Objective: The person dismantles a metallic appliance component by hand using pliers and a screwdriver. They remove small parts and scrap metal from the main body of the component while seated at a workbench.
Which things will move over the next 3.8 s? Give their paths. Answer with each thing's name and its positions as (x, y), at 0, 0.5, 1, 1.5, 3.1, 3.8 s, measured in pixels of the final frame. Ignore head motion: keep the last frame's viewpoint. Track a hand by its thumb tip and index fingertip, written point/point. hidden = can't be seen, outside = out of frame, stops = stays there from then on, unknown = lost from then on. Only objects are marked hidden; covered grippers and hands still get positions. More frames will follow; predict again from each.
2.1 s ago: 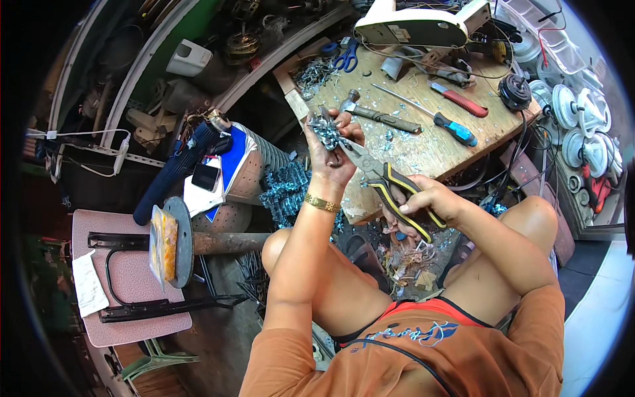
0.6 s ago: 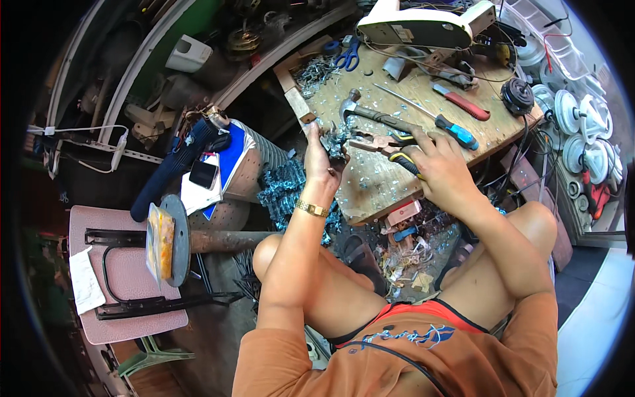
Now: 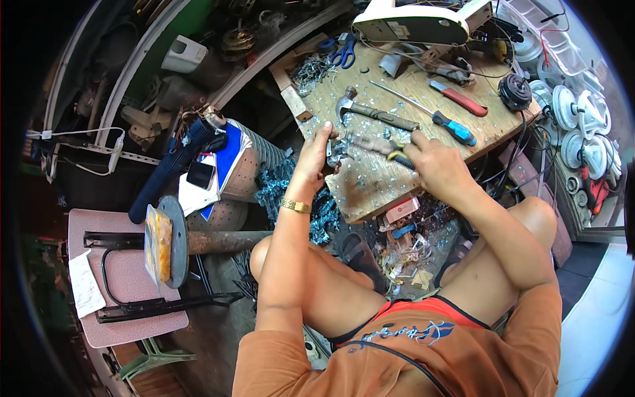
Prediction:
yellow and black handled pliers: (393, 153) (395, 157) (392, 161) (391, 202) (375, 200) (391, 194)
metal appliance component: (336, 151) (330, 153) (338, 160) (270, 144) (320, 150) (308, 137)
left hand: (325, 123)/(335, 137) (318, 126)/(338, 139) (332, 128)/(345, 145) (242, 126)/(258, 127) (306, 128)/(328, 131) (293, 123)/(302, 117)
right hand: (423, 166)/(415, 153) (424, 179)/(413, 163) (419, 170)/(416, 163) (421, 230)/(413, 222) (398, 241)/(390, 225) (419, 214)/(407, 198)

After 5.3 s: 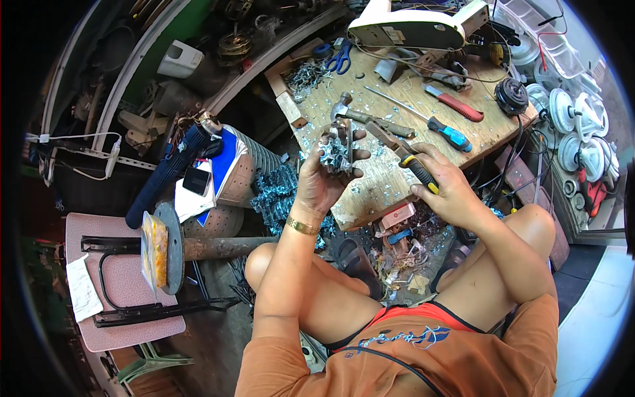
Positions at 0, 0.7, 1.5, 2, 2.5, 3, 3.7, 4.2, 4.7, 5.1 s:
yellow and black handled pliers: (405, 156) (400, 160) (392, 185) (399, 157) (393, 166) (388, 183) (385, 184) (397, 178) stops
metal appliance component: (337, 152) (346, 141) (337, 167) (326, 153) (326, 153) (336, 159) (338, 159) (338, 165) (353, 159) (337, 171)
left hand: (311, 145)/(342, 128) (355, 157)/(335, 126) (309, 159)/(326, 151) (292, 144)/(318, 136) (289, 156)/(317, 133) (313, 156)/(324, 145) (333, 137)/(337, 143) (317, 143)/(352, 142) (352, 159)/(350, 147) (327, 144)/(355, 152)
right hand: (414, 189)/(408, 163) (410, 194)/(408, 169) (403, 219)/(397, 203) (411, 195)/(406, 171) (422, 193)/(408, 168) (412, 213)/(403, 191) (409, 216)/(401, 193) (427, 205)/(411, 181) (426, 206)/(413, 189) (423, 202)/(408, 183)

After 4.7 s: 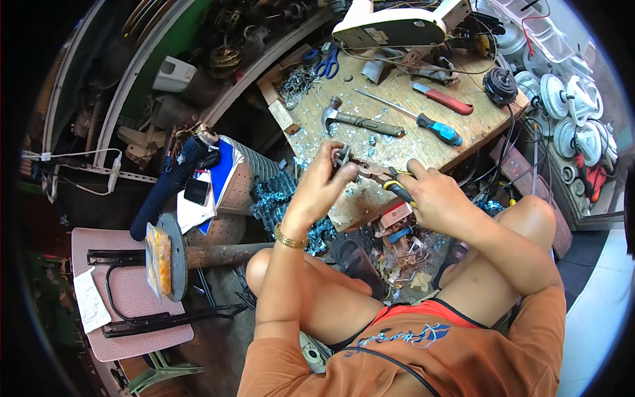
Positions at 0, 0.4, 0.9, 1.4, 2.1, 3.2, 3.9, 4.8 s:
yellow and black handled pliers: (390, 179) (386, 176) (383, 184) (374, 210) (393, 167) (388, 199) (389, 176) (385, 190)
metal appliance component: (342, 161) (327, 173) (323, 174) (325, 177) (330, 165) (335, 174) (331, 172) (335, 168)
left hand: (341, 161)/(338, 149) (315, 148)/(343, 154) (315, 150)/(338, 159) (317, 156)/(319, 159) (309, 144)/(335, 149) (329, 164)/(333, 157) (314, 153)/(336, 157) (312, 151)/(329, 144)
right hand: (418, 202)/(404, 186) (415, 198)/(398, 180) (416, 209)/(400, 191) (399, 242)/(393, 231) (422, 183)/(410, 166) (403, 239)/(400, 223) (421, 193)/(408, 181) (407, 215)/(399, 197)

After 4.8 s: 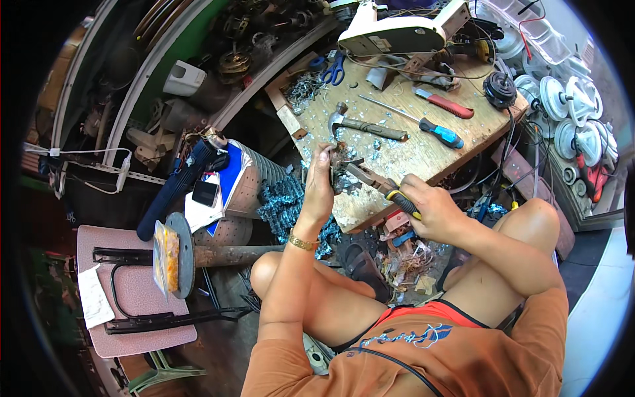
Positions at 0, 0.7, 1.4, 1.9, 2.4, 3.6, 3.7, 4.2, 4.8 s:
yellow and black handled pliers: (389, 191) (386, 189) (396, 215) (390, 281) (387, 268) (399, 234) (396, 268) (395, 208) (393, 219)
metal appliance component: (341, 169) (334, 169) (325, 200) (331, 257) (330, 253) (353, 212) (352, 222) (347, 175) (362, 178)
left hand: (319, 152)/(335, 147) (315, 146)/(339, 147) (295, 203)/(306, 191) (318, 275)/(321, 264) (305, 261)/(320, 260) (334, 211)/(341, 213) (333, 227)/(333, 224) (344, 164)/(336, 163) (361, 197)/(369, 184)
right hand: (409, 214)/(402, 197) (403, 219)/(399, 204) (410, 258)/(394, 235) (413, 325)/(402, 310) (422, 283)/(403, 271) (416, 265)/(408, 255) (414, 297)/(404, 285) (413, 249)/(410, 240) (416, 244)/(396, 233)

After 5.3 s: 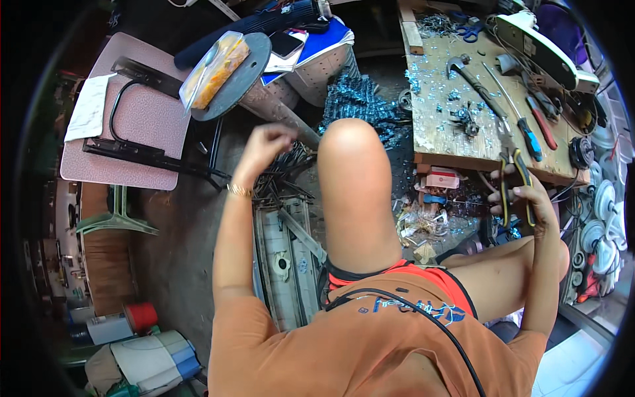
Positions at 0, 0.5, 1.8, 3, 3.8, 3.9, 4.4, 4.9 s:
yellow and black handled pliers: (511, 167) (528, 150) (504, 143) (499, 153) (507, 136) (508, 135) (492, 146) (486, 156)
metal appliance component: (463, 120) (463, 120) (486, 140) (486, 142) (489, 145) (479, 137) (463, 100) (462, 117)
left hand: (286, 140)/(291, 136) (257, 108)/(266, 99) (496, 144)/(493, 113) (497, 169)/(488, 120) (489, 164)/(501, 126) (487, 149)/(490, 123) (471, 106)/(475, 88) (474, 94)/(485, 108)
right hand: (516, 191)/(504, 171) (523, 171)/(518, 152) (504, 143)/(489, 148) (496, 151)/(485, 161) (509, 147)/(495, 147) (505, 149)/(492, 146) (487, 185)/(483, 164) (488, 195)/(482, 172)

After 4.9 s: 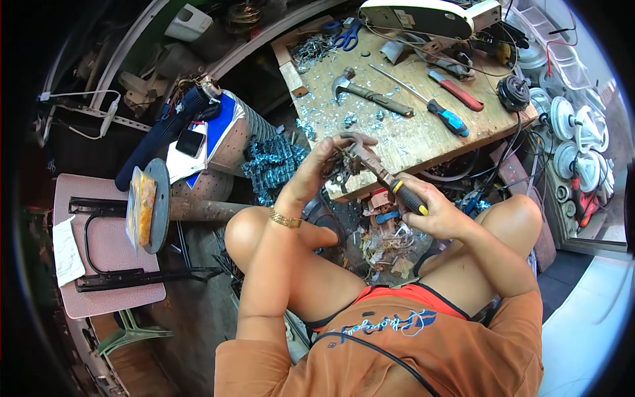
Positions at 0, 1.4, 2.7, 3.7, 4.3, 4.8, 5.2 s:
yellow and black handled pliers: (390, 182) (429, 154) (415, 189) (430, 176) (410, 161) (404, 150) (408, 153)
metal appliance component: (343, 162) (330, 165) (345, 183) (333, 170) (342, 146) (346, 152) (344, 158)
left hand: (332, 144)/(365, 136) (307, 137)/(324, 159) (331, 149)/(337, 176) (309, 148)/(314, 169) (345, 158)/(337, 141) (351, 160)/(340, 145) (351, 169)/(342, 152)
right hand: (408, 221)/(391, 200) (440, 178)/(427, 153) (437, 195)/(420, 164) (429, 197)/(425, 159) (419, 196)/(422, 166) (428, 178)/(423, 155) (436, 170)/(426, 155)

